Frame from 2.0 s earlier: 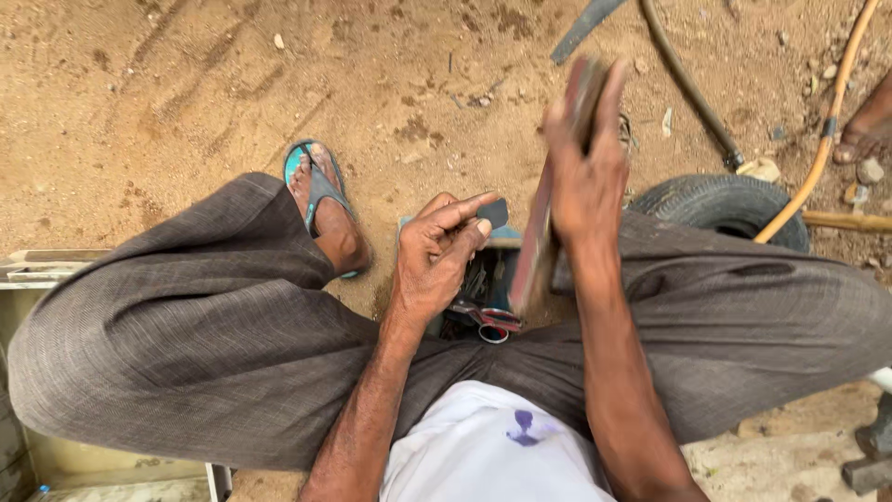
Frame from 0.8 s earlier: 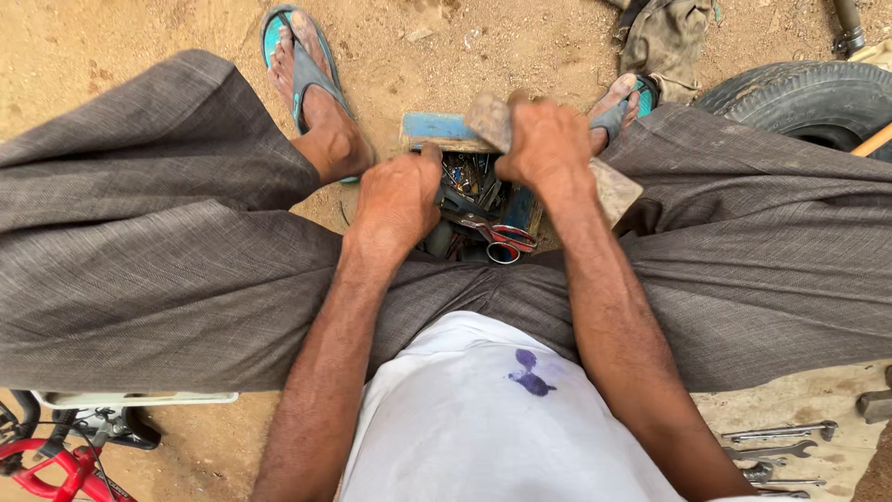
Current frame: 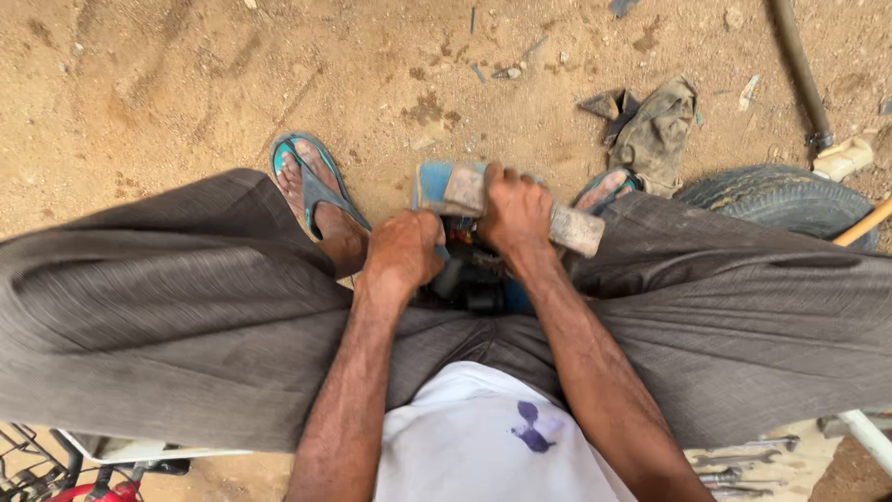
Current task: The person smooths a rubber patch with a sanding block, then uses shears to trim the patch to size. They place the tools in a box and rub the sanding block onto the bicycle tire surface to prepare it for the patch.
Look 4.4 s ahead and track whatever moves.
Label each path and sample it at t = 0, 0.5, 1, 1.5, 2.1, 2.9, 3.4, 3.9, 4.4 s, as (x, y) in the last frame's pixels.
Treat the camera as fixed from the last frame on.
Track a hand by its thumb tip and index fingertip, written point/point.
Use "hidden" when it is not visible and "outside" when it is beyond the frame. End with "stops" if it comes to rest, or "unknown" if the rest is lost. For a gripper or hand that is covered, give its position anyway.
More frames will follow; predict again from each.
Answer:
wooden sanding block: (524, 211) (547, 183) (708, 216) (698, 197) (604, 184) (593, 52) (580, 60) (619, 97) (623, 32)
left hand: (435, 252)/(433, 236) (412, 227)/(415, 214) (475, 203)/(474, 192) (485, 203)/(480, 189) (476, 201)/(467, 175) unknown
right hand: (496, 195)/(492, 173) (495, 203)/(511, 155) (658, 155)/(679, 182) (637, 199)/(718, 166) (538, 165)/(596, 116) (556, 85)/(622, 24) (542, 91)/(615, 30) (564, 127)/(632, 91) (570, 66)/outside

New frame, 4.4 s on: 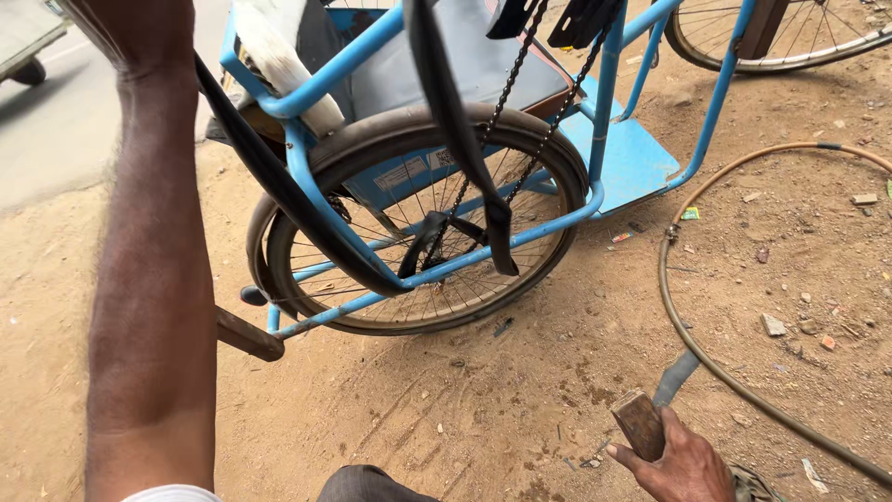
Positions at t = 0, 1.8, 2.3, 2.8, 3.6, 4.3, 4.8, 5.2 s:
black bicycle inner tube: (279, 174) (499, 444) (450, 481) (482, 425) (409, 500) (487, 432) (486, 439) (501, 484)
thin wooden stick: hidden hidden (439, 400) (448, 447) outside (484, 462) (467, 476) outside
left hand: outside (485, 476)/(422, 381) (437, 458)/(332, 337) (413, 471)/(525, 412) outside/(440, 484) (524, 482)/(528, 438) (499, 445)/(484, 402) (523, 492)/(489, 449)
right hand: (615, 448)/(657, 412) outside (508, 343)/(475, 414) (449, 341)/(451, 359) (443, 233)/(439, 210) unknown

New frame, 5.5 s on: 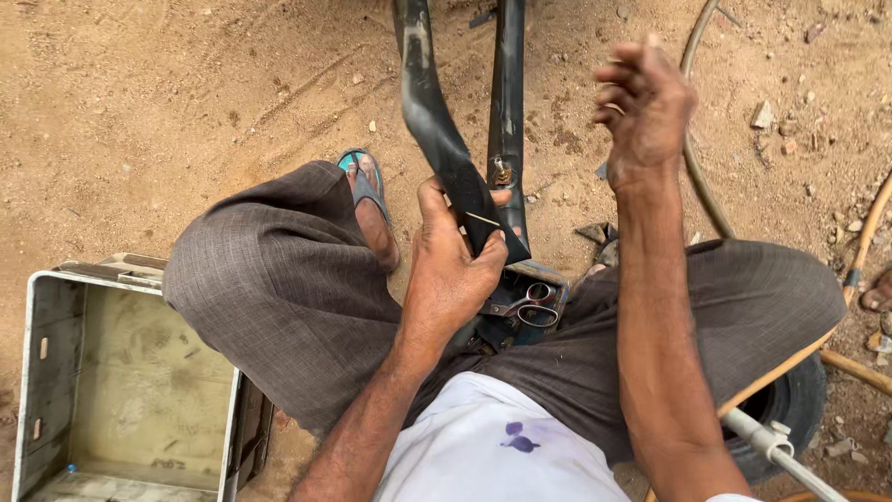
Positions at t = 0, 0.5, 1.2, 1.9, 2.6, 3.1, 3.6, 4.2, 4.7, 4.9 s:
black bicycle inner tube: (467, 195) (518, 182) (521, 184) (544, 165) (643, 108) (468, 192) (516, 190) (500, 200) (494, 184) (498, 184)
thin wooden stick: (482, 219) (524, 221) (530, 206) (495, 190) (602, 181) (557, 210) (524, 231) (500, 210) hidden hidden
left hand: (496, 233)/(466, 182) (513, 250)/(497, 178) (520, 238)/(519, 207) (569, 191)/(560, 175) (554, 217)/(560, 137) (516, 230)/(530, 209) (540, 260)/(541, 226) (512, 235)/(521, 217) (503, 214)/(511, 191) (504, 213)/(510, 195)
right hand: (654, 44)/(616, 54) (530, 124)/(533, 51) (560, 114)/(576, 84) (693, 102)/(723, 56) (792, 116)/(718, 80) (453, 102)/(476, 118) (507, 131)/(535, 78) (502, 115)/(511, 118) (551, 177)/(562, 171) (650, 117)/(670, 116)

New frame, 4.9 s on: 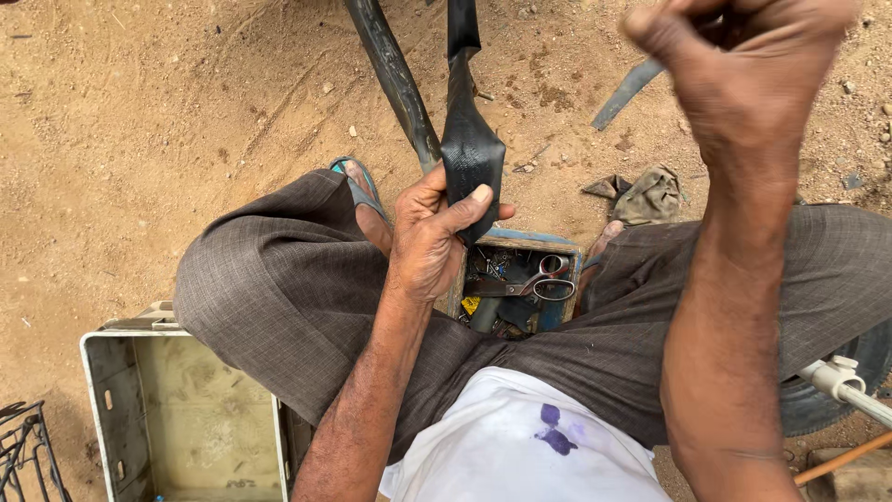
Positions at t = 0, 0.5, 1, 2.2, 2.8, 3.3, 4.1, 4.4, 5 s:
black bicycle inner tube: (471, 160) (483, 107) (458, 29) (490, 148) (505, 122) (416, 93) (488, 149) (486, 158) (505, 141)
left hand: (483, 190)/(487, 169) (482, 196)/(479, 174) (497, 205)/(499, 193) (504, 198)/(508, 157) (506, 203)/(497, 162) (502, 212)/(494, 172) (503, 204)/(502, 170) (504, 199)/(502, 152) (513, 202)/(511, 156)
right hand: (620, 45)/(645, 38) (420, 202)/(370, 133) (362, 165)/(326, 29) (723, 46)/(643, 2) (389, 232)/(350, 45) (368, 195)/outside outside (501, 109)/(484, 162) (509, 84)/(501, 107)

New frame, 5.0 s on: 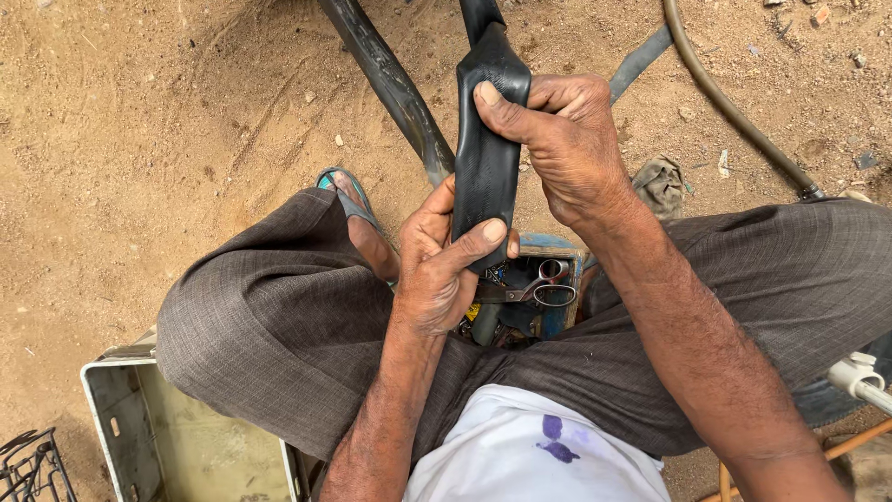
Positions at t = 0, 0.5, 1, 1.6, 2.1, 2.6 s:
black bicycle inner tube: (486, 160) (482, 170) (478, 172) (480, 177) (480, 181) (496, 148)
left hand: (497, 226)/(495, 173) (496, 231)/(499, 185) (490, 232)/(494, 189) (494, 236)/(500, 192) (495, 235)/(498, 196) (426, 223)/(460, 190)
right hand: (487, 101)/(480, 124) (472, 105)/(475, 134) (462, 103)/(477, 139) (468, 113)/(482, 138) (465, 128)/(491, 163) (359, 249)/(338, 118)

